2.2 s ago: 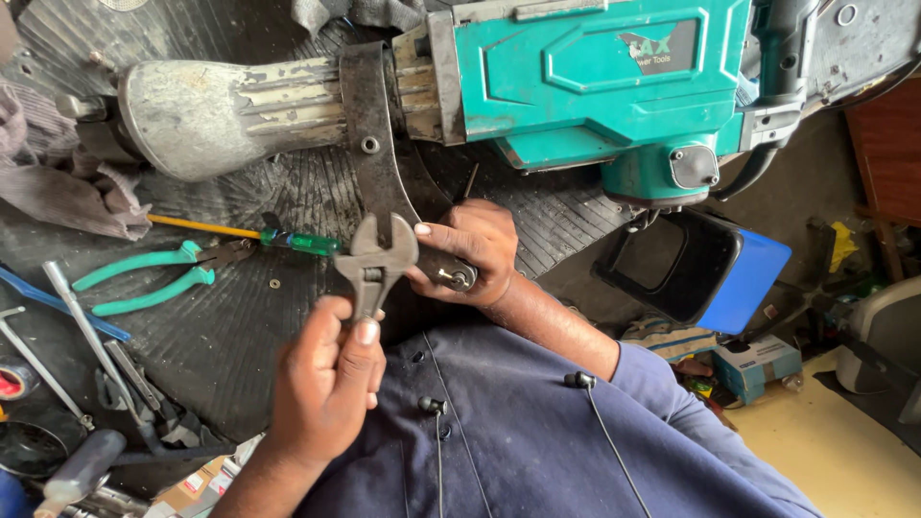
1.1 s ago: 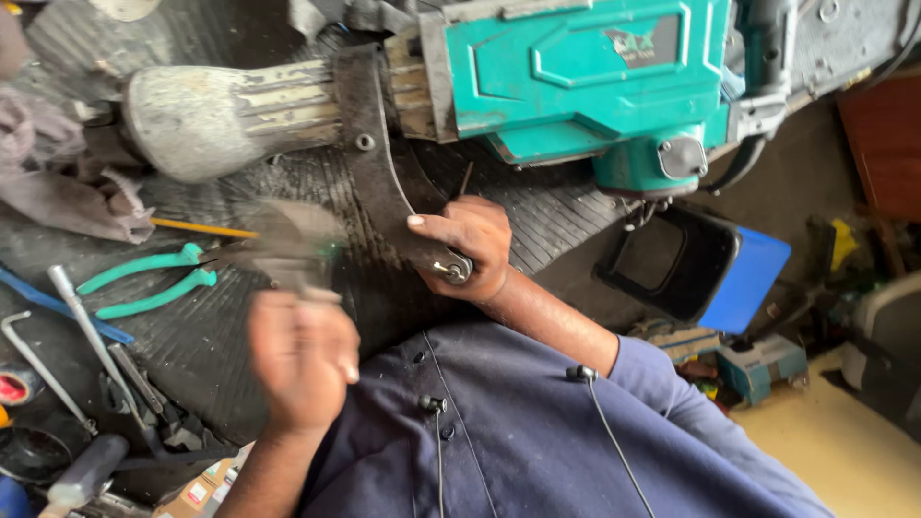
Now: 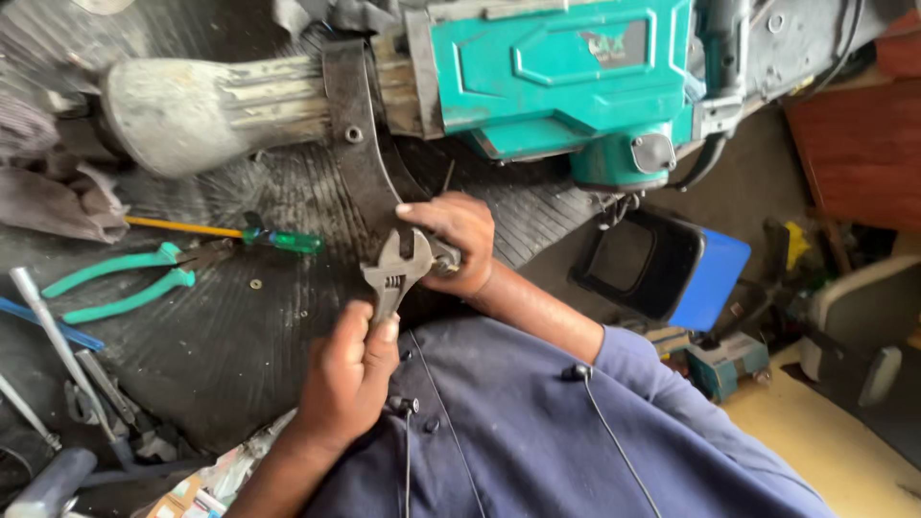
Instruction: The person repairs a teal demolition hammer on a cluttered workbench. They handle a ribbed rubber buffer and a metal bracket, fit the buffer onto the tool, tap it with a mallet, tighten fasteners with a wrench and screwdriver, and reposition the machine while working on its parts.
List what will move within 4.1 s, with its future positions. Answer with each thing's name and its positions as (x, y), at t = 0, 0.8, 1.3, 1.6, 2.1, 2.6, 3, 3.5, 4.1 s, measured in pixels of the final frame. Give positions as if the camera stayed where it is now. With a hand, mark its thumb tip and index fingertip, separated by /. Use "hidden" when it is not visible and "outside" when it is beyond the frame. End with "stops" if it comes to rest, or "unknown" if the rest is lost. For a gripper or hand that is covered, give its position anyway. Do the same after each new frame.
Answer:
adjustable wrench: (386, 302) (267, 326) (292, 340) (275, 358) (266, 377) stops
ribbed black side handle with curved metal brackets: (396, 219) (408, 220) (421, 203) (465, 146) outside outside stops
small metal pin: hidden hidden hidden hidden hidden (449, 265) (455, 270) (438, 255) (378, 297)
left hand: (370, 316)/(367, 323) (280, 335)/(260, 323) (305, 348)/(288, 327) (298, 346)/(289, 331) (393, 219)/(378, 222) (442, 277)/(432, 266) (458, 286)/(439, 275) (441, 271)/(431, 264) (375, 301)/(368, 297)
right hand: (402, 249)/(402, 212) (413, 224)/(407, 184) (421, 204)/(439, 161) (449, 113)/(471, 79) outside (482, 260)/(465, 234) (477, 253)/(466, 246) (448, 246)/(454, 258) (390, 309)/(383, 293)

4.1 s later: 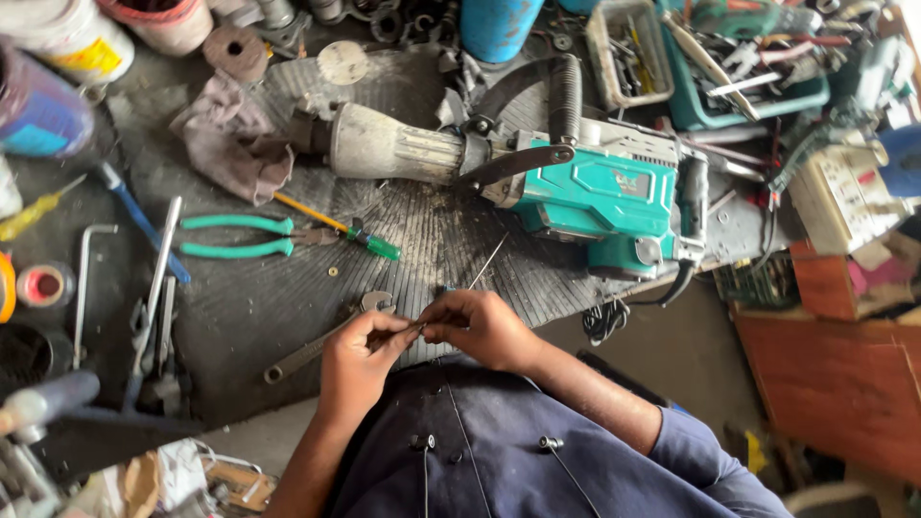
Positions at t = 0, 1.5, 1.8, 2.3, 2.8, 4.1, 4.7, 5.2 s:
small metal pin: (417, 327) (398, 349) (417, 334) (383, 302) hidden hidden hidden (446, 277)
left hand: (411, 332)/(405, 327) (389, 350)/(388, 347) (403, 338)/(402, 336) (388, 312)/(380, 309) (408, 311)/(420, 292) (412, 358)/(419, 353) (424, 351)/(418, 351) (447, 299)/(450, 262)
right hand: (428, 334)/(424, 323) (413, 359)/(411, 345) (435, 329)/(427, 331) (480, 304)/(476, 295) (461, 320)/(451, 303) (471, 335)/(449, 323) (444, 283)/(439, 277) (458, 297)/(456, 279)

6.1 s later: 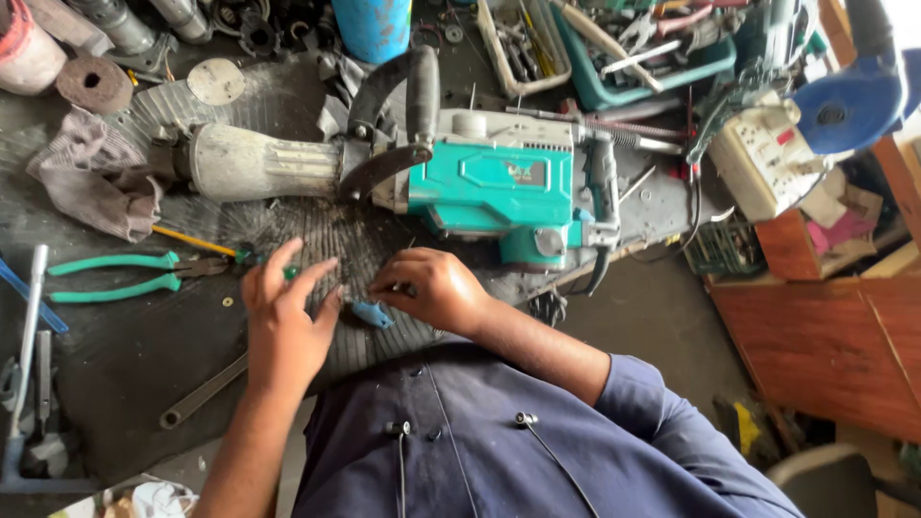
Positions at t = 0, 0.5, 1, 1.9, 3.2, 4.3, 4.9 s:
ribbed black side handle with curved metal brackets: (417, 104) (417, 104) (417, 104) (420, 125) (426, 133) (415, 117) (418, 115)
small metal pin: (377, 267) (393, 252) (385, 214) (369, 134) (412, 186) (401, 200) (414, 205)
left hand: (331, 293)/(326, 266) (385, 262)/(404, 230) (374, 212)/(362, 203) (373, 133)/(359, 126) (412, 196)/(395, 183) (401, 199)/(388, 179) (414, 201)/(405, 213)
right hand: (377, 303)/(377, 292) (408, 267)/(409, 251) (438, 226)/(468, 55) (418, 221)/(410, 98) (424, 227)/(429, 116) (388, 209)/(401, 75) (403, 216)/(406, 100)

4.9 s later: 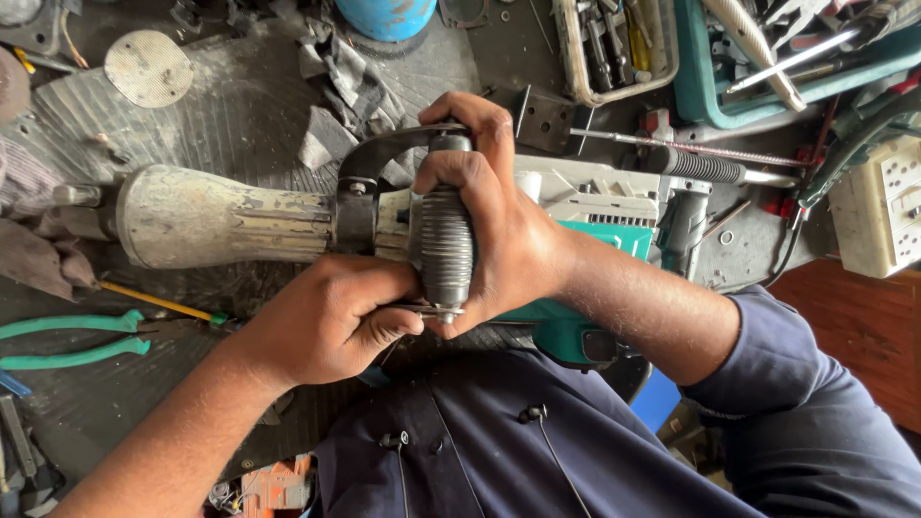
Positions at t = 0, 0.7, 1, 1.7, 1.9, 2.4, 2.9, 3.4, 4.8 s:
adjustable wrench: (209, 446) (209, 446) (209, 446) (209, 446) (209, 446) (209, 446) (209, 446) (230, 428) (219, 434)
ribbed black side handle with curved metal brackets: (442, 227) (437, 241) (422, 227) (439, 230) (440, 228) (436, 217) (446, 197) stops
small metal pin: (429, 309) hidden hidden hidden (423, 284) (422, 280) hidden hidden hidden
left hand: (429, 324)/(417, 304) (355, 310)/(339, 284) (353, 295)/(343, 259) (389, 315)/(387, 294) (400, 307)/(399, 285) (400, 316)/(408, 289) (314, 402)/(297, 408) (230, 431)/(218, 419) (199, 448)/(194, 435)
right hand: (413, 318)/(425, 167) (408, 308)/(428, 192) (406, 311)/(412, 200) (411, 294)/(419, 214) (416, 292)/(420, 214) (426, 286)/(428, 205) (438, 324)/(390, 232) outside (388, 394)/(392, 383)

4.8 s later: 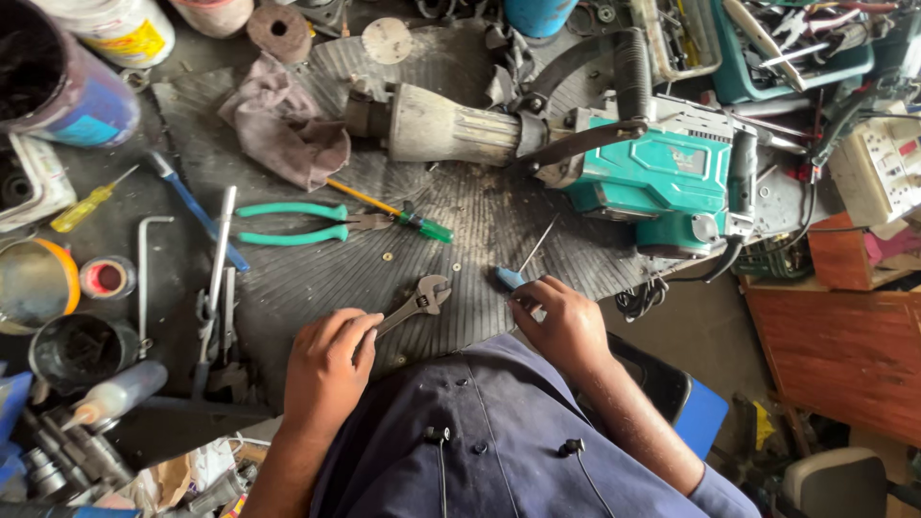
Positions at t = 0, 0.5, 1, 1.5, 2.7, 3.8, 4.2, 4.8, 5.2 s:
adjustable wrench: (396, 317) (394, 317) (399, 312) (523, 237) hidden hidden hidden hidden hidden
ribbed black side handle with curved metal brackets: (625, 83) (625, 83) (625, 83) (625, 83) (625, 83) (621, 84) (608, 98) stops
left hand: (373, 334)/(374, 318) (369, 340)/(366, 325) (381, 339)/(371, 326) (537, 280)/(511, 264) (777, 128)/(773, 128) (564, 277)/(555, 264) (548, 276)/(536, 257) (555, 285)/(544, 270) (564, 286)/(552, 271)
right hand: (516, 308)/(518, 300) (517, 297)/(523, 270) (571, 267)/(576, 234) (772, 184)/(780, 169) (802, 129)/(814, 112) (566, 167)/outside (557, 166)/(630, 30) (552, 174)/(635, 37) (551, 180)/(629, 37)

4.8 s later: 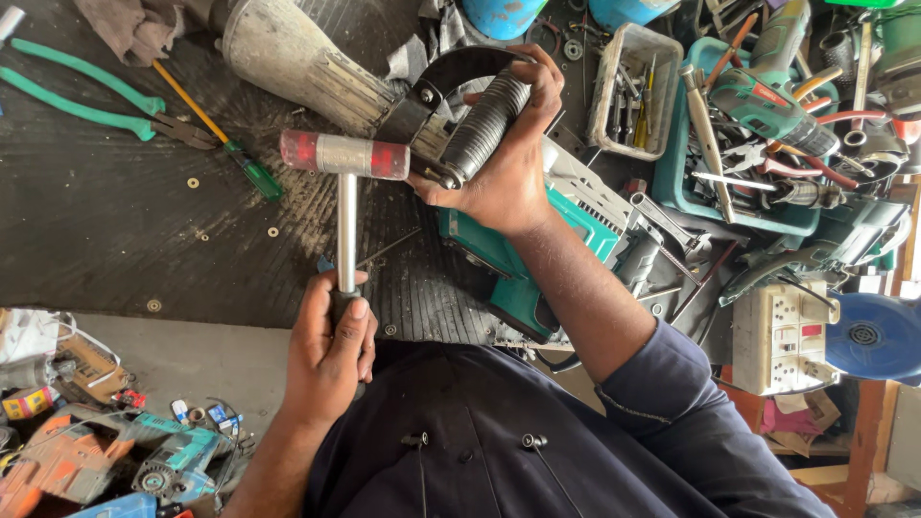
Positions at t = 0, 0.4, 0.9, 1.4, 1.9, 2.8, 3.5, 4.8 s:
ribbed black side handle with curved metal brackets: (478, 127) (482, 120) (474, 126) (475, 126) (483, 119) (480, 125) (477, 125) (455, 166)
red-tipped mallet: (347, 227) (361, 237) (302, 235) (333, 242) (378, 258) (344, 251) (313, 239) (238, 261)
left hand: (359, 303)/(363, 282) (371, 309)/(374, 287) (337, 306)/(342, 286) (342, 313)/(351, 292) (373, 320)/(378, 297) (352, 314)/(357, 289) (336, 321)/(329, 293) (166, 285)/(178, 246)
right hand: (408, 178)/(535, 59) (403, 184)/(539, 61) (402, 183)/(537, 66) (405, 182)/(526, 67) (407, 180)/(530, 60) (409, 182)/(520, 61) (411, 174)/(513, 62) (449, 196)/(457, 193)

